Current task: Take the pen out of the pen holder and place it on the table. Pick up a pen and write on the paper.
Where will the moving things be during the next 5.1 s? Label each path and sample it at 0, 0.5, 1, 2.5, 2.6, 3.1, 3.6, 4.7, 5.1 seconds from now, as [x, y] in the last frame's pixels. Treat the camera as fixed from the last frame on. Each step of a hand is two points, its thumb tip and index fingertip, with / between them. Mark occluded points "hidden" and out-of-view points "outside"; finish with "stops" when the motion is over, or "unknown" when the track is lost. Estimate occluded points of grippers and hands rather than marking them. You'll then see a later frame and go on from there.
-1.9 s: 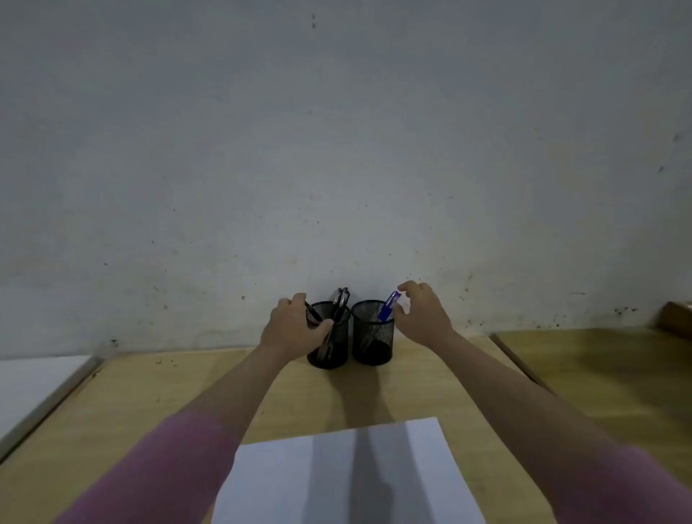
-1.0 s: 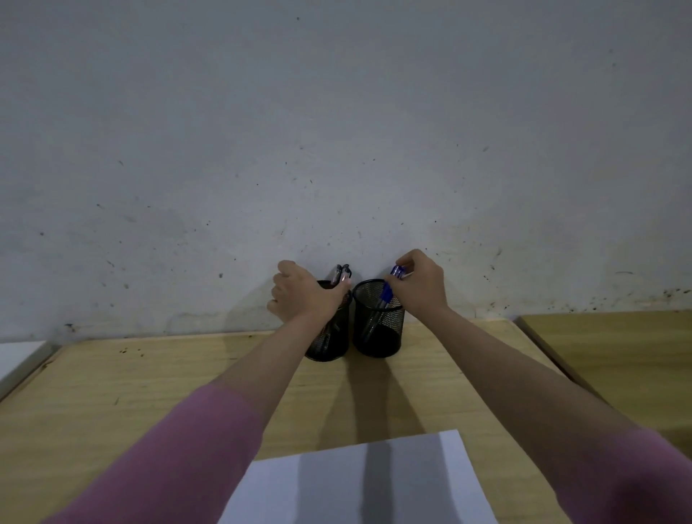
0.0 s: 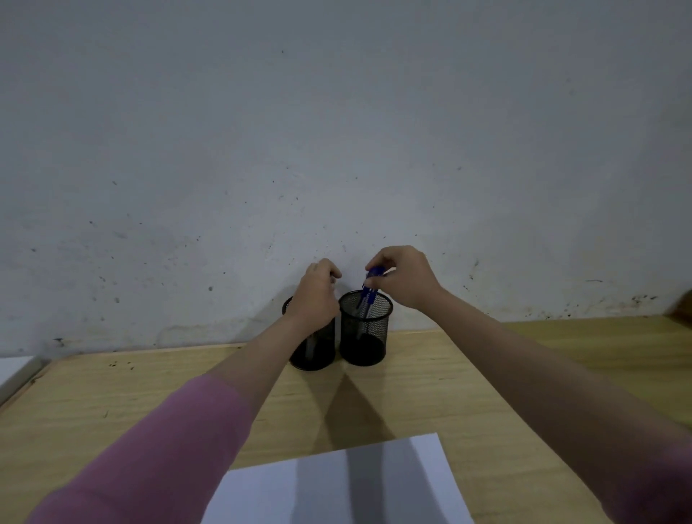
black gel pen: hidden [278, 270] [241, 404] [221, 451] [221, 453] [225, 460] [290, 397] [297, 427] [256, 419]
black gel pen: hidden [258, 289] [190, 486] outside stops
black gel pen: hidden [255, 291] [205, 461] [171, 498] stops
black gel pen: hidden [276, 271] [239, 402] [229, 414] stops
blue gel pen: [367, 294] [358, 274] [338, 391] [298, 423] stops
blue gel pen: [370, 296] [364, 282] [342, 388] [348, 408] stops
pen cap with black clip: hidden hidden hidden [184, 456] [183, 458] [177, 459] [218, 447] [136, 501] [125, 503]
left hand: [326, 293]/[337, 277] [265, 232]/[270, 214] [216, 359]/[209, 354] [168, 494]/[152, 455] [170, 495]/[154, 454] [188, 458]/[200, 435] [233, 446]/[234, 431] [147, 509]/[160, 470] outside/[183, 497]
right hand: [367, 282]/[369, 272] [377, 254]/[383, 242] [350, 366]/[355, 354] [222, 450]/[222, 438] [222, 454]/[220, 442] [236, 430]/[224, 429] [274, 382]/[273, 423] [256, 432]/[263, 440] [209, 420]/[226, 436]

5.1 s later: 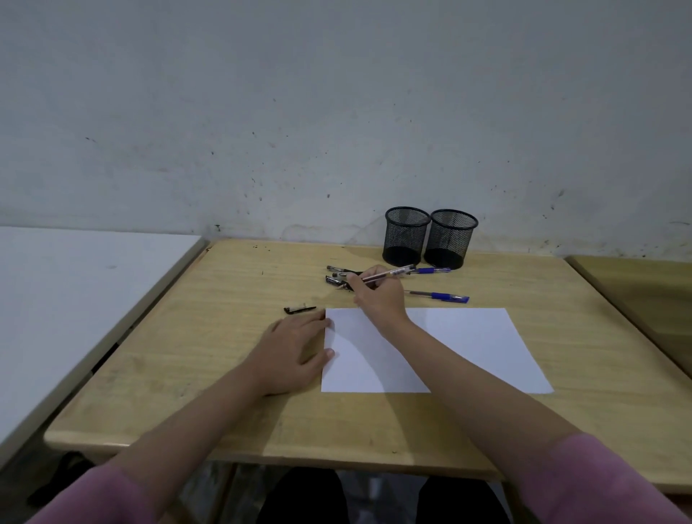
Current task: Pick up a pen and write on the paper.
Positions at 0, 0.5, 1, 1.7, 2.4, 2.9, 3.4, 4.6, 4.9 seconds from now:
black gel pen: [378, 277] [378, 277] [372, 290] [366, 292] [367, 292] [372, 291] [377, 284] [406, 284] [391, 266]
pen cap with black clip: [299, 310] [299, 310] [299, 310] [299, 310] [299, 310] [299, 310] [303, 315] [349, 286] [350, 255]
left hand: [330, 349]/[330, 317] [332, 349]/[333, 313] [332, 354]/[336, 318] [331, 354]/[333, 316] [331, 354]/[333, 317] [333, 354]/[334, 316] [306, 328]/[304, 314] [346, 292]/[352, 289] [350, 254]/[355, 250]
right hand: [346, 273]/[359, 284] [347, 274]/[358, 286] [342, 290]/[357, 298] [339, 296]/[353, 300] [346, 301]/[357, 300] [350, 299]/[360, 299] [343, 274]/[352, 284] [380, 286]/[377, 286] [391, 263]/[404, 254]

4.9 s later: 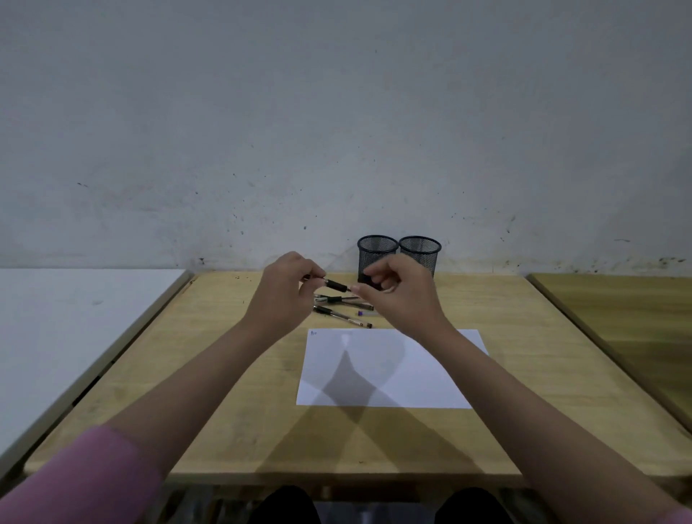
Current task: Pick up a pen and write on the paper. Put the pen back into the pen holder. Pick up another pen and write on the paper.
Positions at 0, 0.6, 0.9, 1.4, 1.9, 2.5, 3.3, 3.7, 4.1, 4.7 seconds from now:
black gel pen: [353, 288] [405, 208] [388, 231] [385, 249] stops
black gel pen: [342, 317] [342, 317] [342, 317] [342, 317] [342, 317] [333, 313] [364, 282] [372, 272] [410, 276] [391, 285]
pen cap with black clip: [317, 280] [417, 184] [394, 211] [393, 231] stops
pen cap with black clip: hidden hidden hidden hidden [311, 304] [302, 311] [323, 296] [330, 285] [325, 310] [283, 329]
left hand: [318, 279]/[322, 276] [368, 247]/[351, 225] [386, 246]/[366, 242] [384, 247]/[354, 228] [310, 321]/[289, 303] [304, 328]/[294, 299] [329, 298]/[330, 288] [333, 288]/[336, 287] [329, 313]/[325, 319] [275, 330]/[276, 325]
right hand: [353, 286]/[365, 277] [400, 208]/[417, 172] [388, 214]/[393, 203] [398, 228]/[394, 219] [349, 304]/[346, 305] [345, 310]/[339, 311] [348, 285]/[346, 285] [355, 273]/[352, 277] [398, 275]/[403, 275] [369, 292]/[368, 295]

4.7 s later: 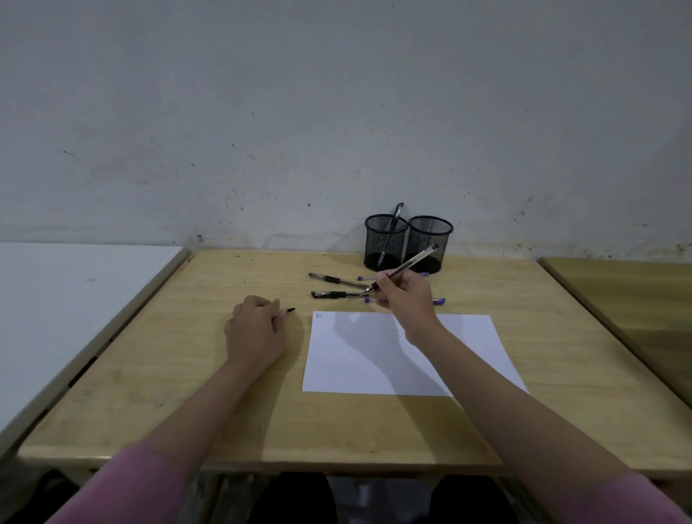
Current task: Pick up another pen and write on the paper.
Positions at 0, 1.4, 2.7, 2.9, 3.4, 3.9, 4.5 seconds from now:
black gel pen: [402, 268] [363, 291] [364, 292] [365, 292] [371, 288] [364, 292] [385, 294]
pen cap with black clip: [287, 311] [282, 313] [282, 313] [282, 313] [287, 310] [302, 309] [333, 303]
left hand: [279, 313]/[279, 307] [321, 344]/[324, 320] [322, 344]/[326, 316] [322, 344]/[325, 317] [291, 322]/[285, 300] [301, 313]/[306, 306] [334, 303]/[345, 298]
right hand: [379, 274]/[377, 277] [338, 297]/[350, 300] [343, 302]/[352, 299] [343, 302]/[353, 300] [342, 285]/[355, 293] [333, 305]/[342, 294] [353, 311]/[360, 297]

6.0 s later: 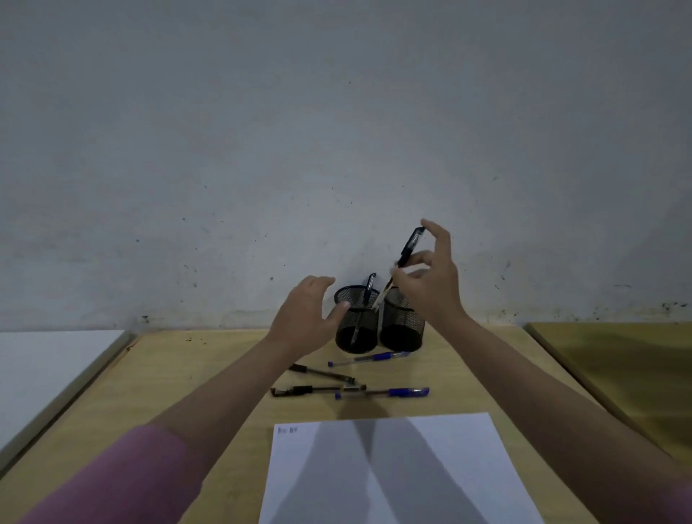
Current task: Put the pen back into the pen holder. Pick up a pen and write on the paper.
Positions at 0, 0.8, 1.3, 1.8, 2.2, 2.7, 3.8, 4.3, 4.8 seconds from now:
black gel pen: [398, 267] [370, 302] [369, 310] stops
black gel pen: [319, 389] [319, 389] [319, 389] [316, 386] [305, 387] [317, 368] [404, 391] [357, 384] [347, 390]
pen cap with black clip: [415, 238] [378, 280] hidden hidden hidden hidden hidden hidden hidden
pen cap with black clip: [282, 392] [282, 392] [282, 392] [283, 388] [266, 390] [271, 398] [234, 437] [227, 443] [227, 443]
left hand: [347, 301]/[334, 276] [359, 307]/[333, 295] [268, 414]/[251, 379] [248, 455]/[242, 410] [252, 441]/[238, 396] [280, 401]/[282, 388] [218, 442]/[217, 425] [295, 486]/[289, 430] [292, 485]/[289, 427]
right hand: [394, 267]/[421, 223] [382, 285]/[385, 275] [325, 375]/[319, 369] [319, 381]/[310, 377] [305, 386]/[298, 383] [322, 387]/[325, 389] [377, 393]/[382, 400] [321, 390]/[330, 399] [322, 399]/[330, 407]

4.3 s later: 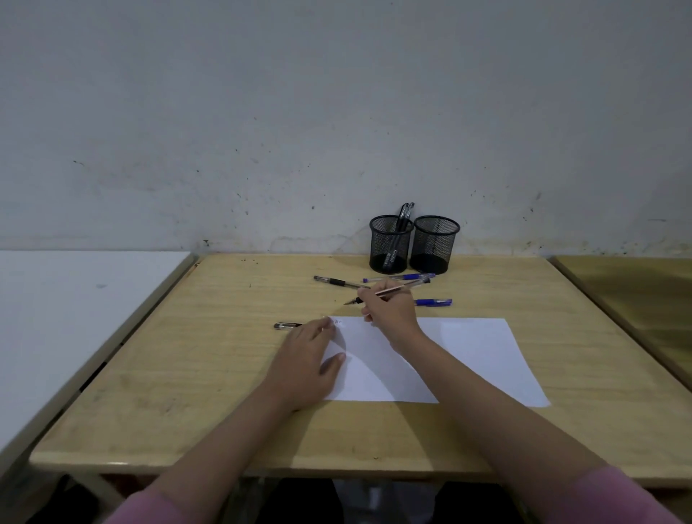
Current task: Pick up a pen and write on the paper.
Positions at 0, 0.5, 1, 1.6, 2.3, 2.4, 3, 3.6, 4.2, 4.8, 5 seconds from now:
black gel pen: [390, 290] [381, 296] [378, 298] [379, 298] [380, 298] [380, 299] [387, 295] [385, 307] [397, 295] [378, 273] [388, 263]
pen cap with black clip: [287, 325] [287, 325] [287, 325] [287, 325] [287, 325] [287, 325] [296, 327] [334, 319] [345, 311] [344, 264] [359, 248]
left hand: [342, 352]/[334, 321] [339, 353]/[334, 320] [341, 352]/[333, 320] [341, 353]/[332, 321] [341, 353]/[333, 323] [341, 353]/[333, 323] [290, 338]/[294, 330] [328, 322]/[336, 312] [346, 310]/[357, 302] [348, 265]/[355, 257] [365, 250]/[372, 243]
right hand: [360, 291]/[368, 297] [360, 301]/[367, 305] [354, 301]/[365, 306] [354, 305]/[367, 306] [359, 306]/[369, 306] [357, 306]/[369, 306] [362, 294]/[368, 298] [360, 312]/[360, 312] [371, 301]/[369, 299] [380, 281]/[396, 290] [384, 273]/[383, 256]

